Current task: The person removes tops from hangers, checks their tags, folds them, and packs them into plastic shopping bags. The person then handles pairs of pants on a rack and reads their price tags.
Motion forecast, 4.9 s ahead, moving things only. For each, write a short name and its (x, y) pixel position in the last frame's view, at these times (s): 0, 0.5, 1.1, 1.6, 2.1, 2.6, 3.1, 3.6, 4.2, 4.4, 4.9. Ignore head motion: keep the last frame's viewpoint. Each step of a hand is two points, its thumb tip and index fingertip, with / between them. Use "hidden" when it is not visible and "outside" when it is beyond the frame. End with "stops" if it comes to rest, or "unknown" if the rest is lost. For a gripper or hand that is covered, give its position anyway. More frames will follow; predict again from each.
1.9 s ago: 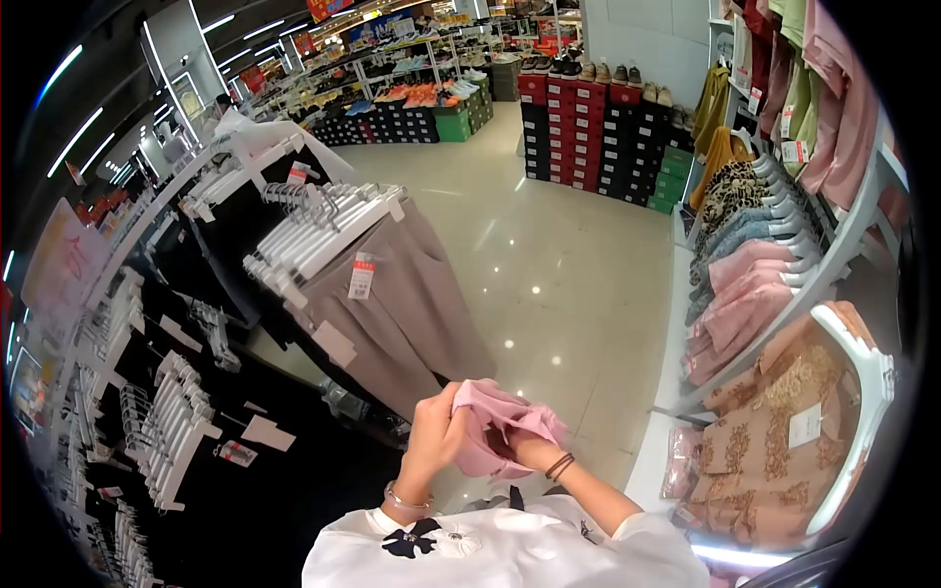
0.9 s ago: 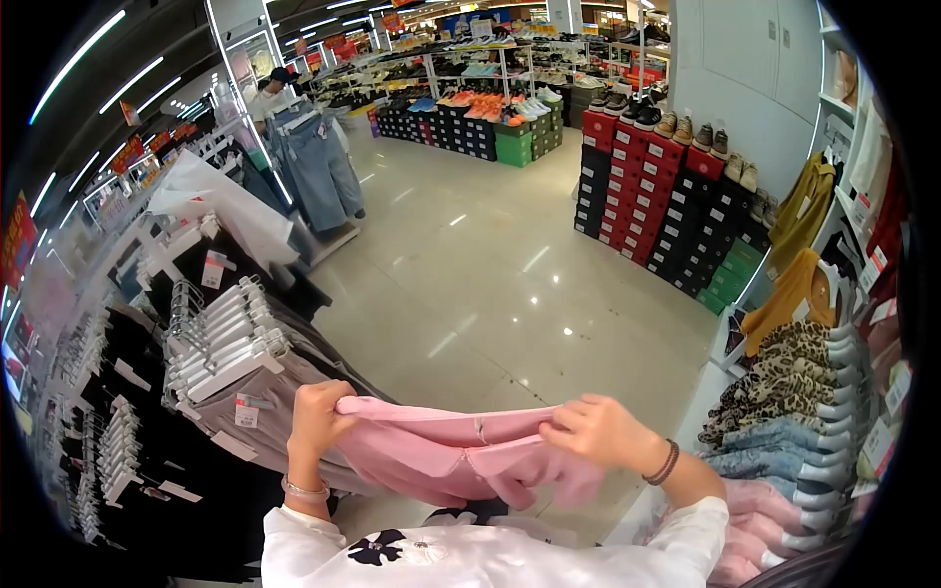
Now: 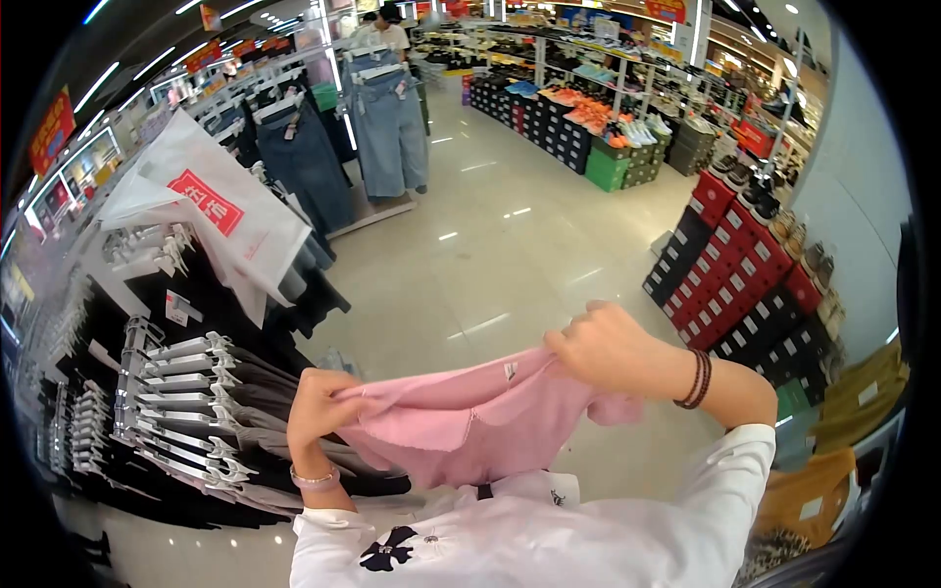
pink collared top: (468, 422) (481, 292) (438, 299) (413, 332) (416, 292) (394, 290) (401, 304) (432, 324) (437, 395) (451, 408) (461, 382)
left hand: (372, 403)/(361, 384) (469, 275)/(456, 272) (420, 273)/(413, 260) (391, 348)/(375, 332) (318, 338)/(324, 343) (311, 392)/(308, 387) (278, 402)/(284, 381) (445, 374)/(451, 365) (451, 383)/(466, 379) (460, 385)/(476, 385) (395, 402)/(404, 408)
right hand: (568, 362)/(572, 345) (472, 247)/(466, 269) (437, 214)/(424, 204) (403, 285)/(394, 287) (381, 216)/(398, 222) (395, 185)/(420, 178) (450, 238)/(469, 206) (369, 230)/(375, 248) (478, 395)/(408, 386) (478, 397)/(424, 389) (458, 355)/(452, 361)

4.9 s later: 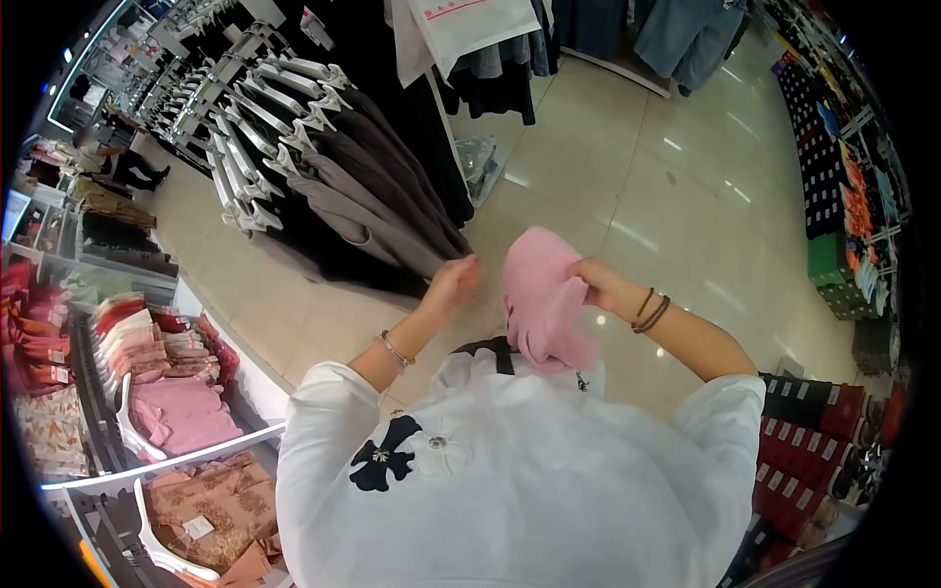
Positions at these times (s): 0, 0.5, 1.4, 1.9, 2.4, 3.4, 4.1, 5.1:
pink collared top: (544, 298) (544, 263) (659, 124) (621, 29) (614, 5) outside outside outside
white plastic shopping bag with red logo: (468, 18) (468, 18) (468, 18) outside outside (452, 11) (500, 64) (614, 121)
left hand: (472, 257)/(478, 264) (503, 228)/(539, 227) outside outside outside outside outside outside
right hand: (568, 276)/(559, 272) (572, 263)/(572, 255) (640, 90)/(641, 86) (584, 25)/(599, 17) (584, 9)/(580, 1) outside outside outside

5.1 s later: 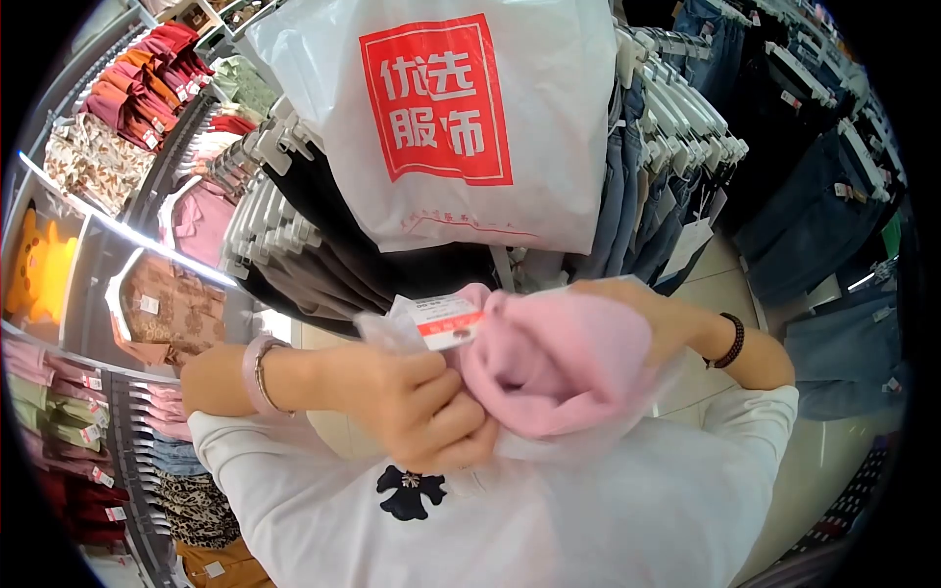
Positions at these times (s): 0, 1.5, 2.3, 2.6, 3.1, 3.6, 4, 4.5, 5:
pink collared top: (547, 360) hidden (461, 342) (485, 328) (519, 307) (515, 332) (511, 353) (444, 322) hidden
white plastic shopping bag with red logo: (537, 438) (498, 379) (420, 366) (420, 287) (510, 306) (542, 295) (582, 365) (489, 323) (506, 402)
left hand: (466, 401)/(459, 399) (396, 409)/(417, 400) (180, 485)/(171, 455) (170, 443)/(155, 387) (372, 424)/(394, 406) (355, 320)/(357, 306) (313, 386)/(317, 377) (250, 313)/(261, 317) (206, 363)/(237, 349)
right hand: (591, 378)/(540, 318) (544, 369)/(512, 356) (623, 311)/(607, 307) (675, 192)/(678, 208) (735, 212)/(743, 212) (875, 298)/(849, 261) (864, 336)/(859, 362) (835, 335)/(831, 313) (840, 377)/(833, 332)

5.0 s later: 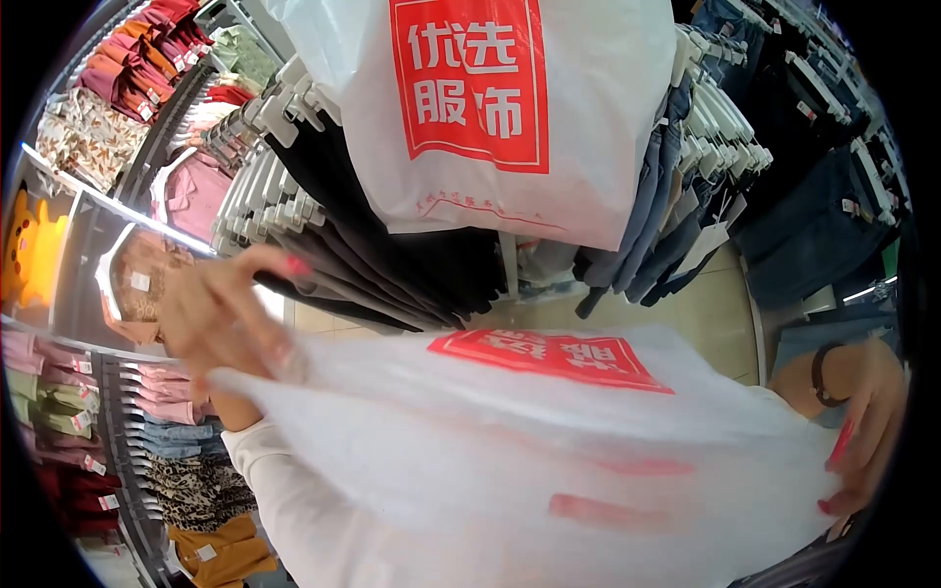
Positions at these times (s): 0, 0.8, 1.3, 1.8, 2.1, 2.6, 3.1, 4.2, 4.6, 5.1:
white plastic shopping bag with red logo: (551, 426) (581, 276) (556, 54) (476, 84) (469, 65) (466, 73) outside stops
left hand: (207, 390)/(241, 364) (328, 256)/(312, 238) (129, 98)/(121, 91) outside outside outside (468, 17)/outside (416, 398)/(399, 387) (401, 479)/(406, 483) (386, 506)/(395, 506)
right hand: (851, 415)/(850, 372) (814, 191)/(814, 188) unknown

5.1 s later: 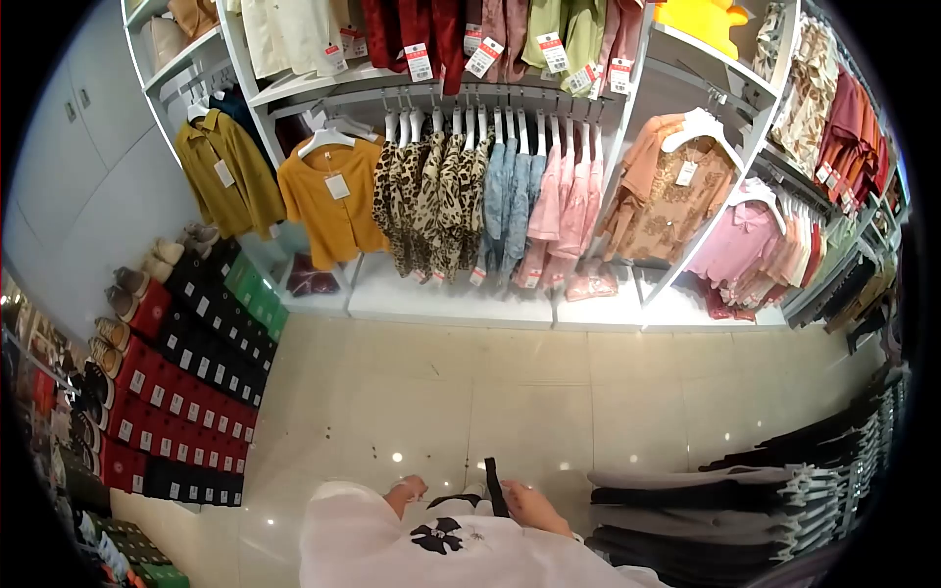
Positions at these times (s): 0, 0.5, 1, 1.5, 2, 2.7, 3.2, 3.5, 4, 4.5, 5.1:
grey pants on a white clip hanger: (691, 482) (691, 482) (691, 482) (691, 482) (691, 482) (709, 506) (695, 506) (704, 508) (726, 498) (728, 493) (739, 487)
white hang tag: hidden hidden (798, 469) (798, 469) (798, 469) (798, 469) (798, 469) (798, 469) (798, 469) (802, 455) (806, 438)
left hand: (425, 488)/(423, 494) (536, 390)/(530, 395) (624, 317)/(617, 320) (696, 313)/(691, 312) (722, 405)/(717, 410) (787, 470)/(788, 475) (802, 458)/(794, 459) (790, 463)/(781, 457) (823, 462)/(834, 462) (805, 451)/(808, 454) (814, 437)/(818, 443)
right hand: (502, 500)/(505, 487) (643, 391)/(650, 383) (810, 428)/(818, 428) (801, 421)/(809, 428) (722, 440)/(723, 455) (730, 474)/(721, 493) (695, 492)/(691, 501) (712, 485)/(706, 491) (730, 492)/(727, 505) (745, 471)/(745, 481) (737, 470)/(735, 478)

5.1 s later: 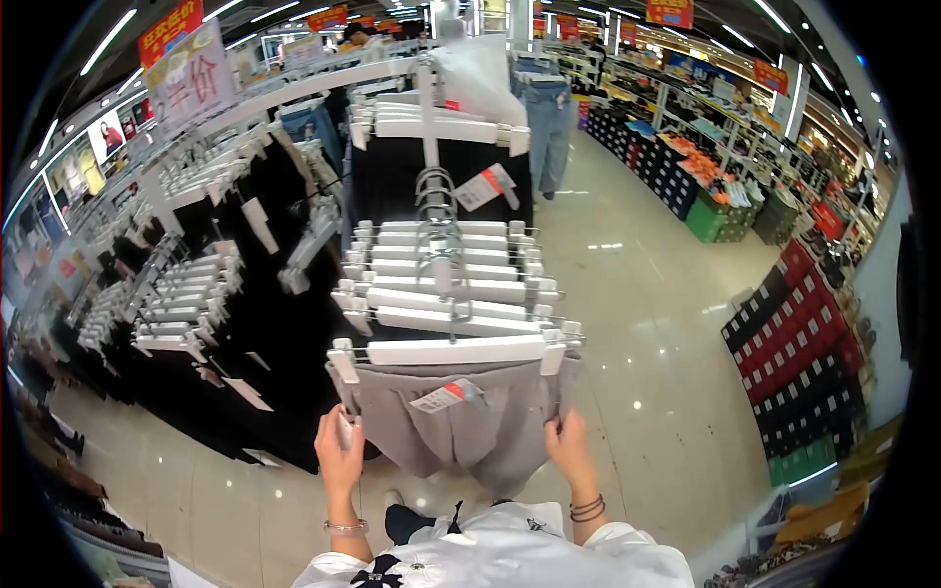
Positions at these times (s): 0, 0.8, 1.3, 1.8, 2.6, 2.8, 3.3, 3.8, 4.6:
white hang tag: (344, 431) (348, 452) (337, 447) (321, 478) (344, 472) (345, 474) (358, 469) (339, 459) (363, 459)
red and white price tag: (443, 397) (443, 397) (443, 397) (443, 397) (443, 397) (446, 393) (437, 401) (445, 416) (436, 417)
left hand: (357, 423)/(344, 407) (319, 406)/(355, 410) (333, 417)/(343, 407) (315, 430)/(325, 420) (313, 439)/(337, 419) (319, 439)/(344, 425) (359, 448)/(340, 422) (339, 458)/(328, 429) (354, 466)/(344, 446)
right hand: (553, 422)/(558, 413) (556, 439)/(566, 417) (554, 443)/(558, 417) (524, 501)/(531, 506) (481, 425)/(480, 404) (458, 412)/(453, 403) (458, 392)/(442, 397) (466, 416)/(453, 418) (465, 420)/(452, 424)

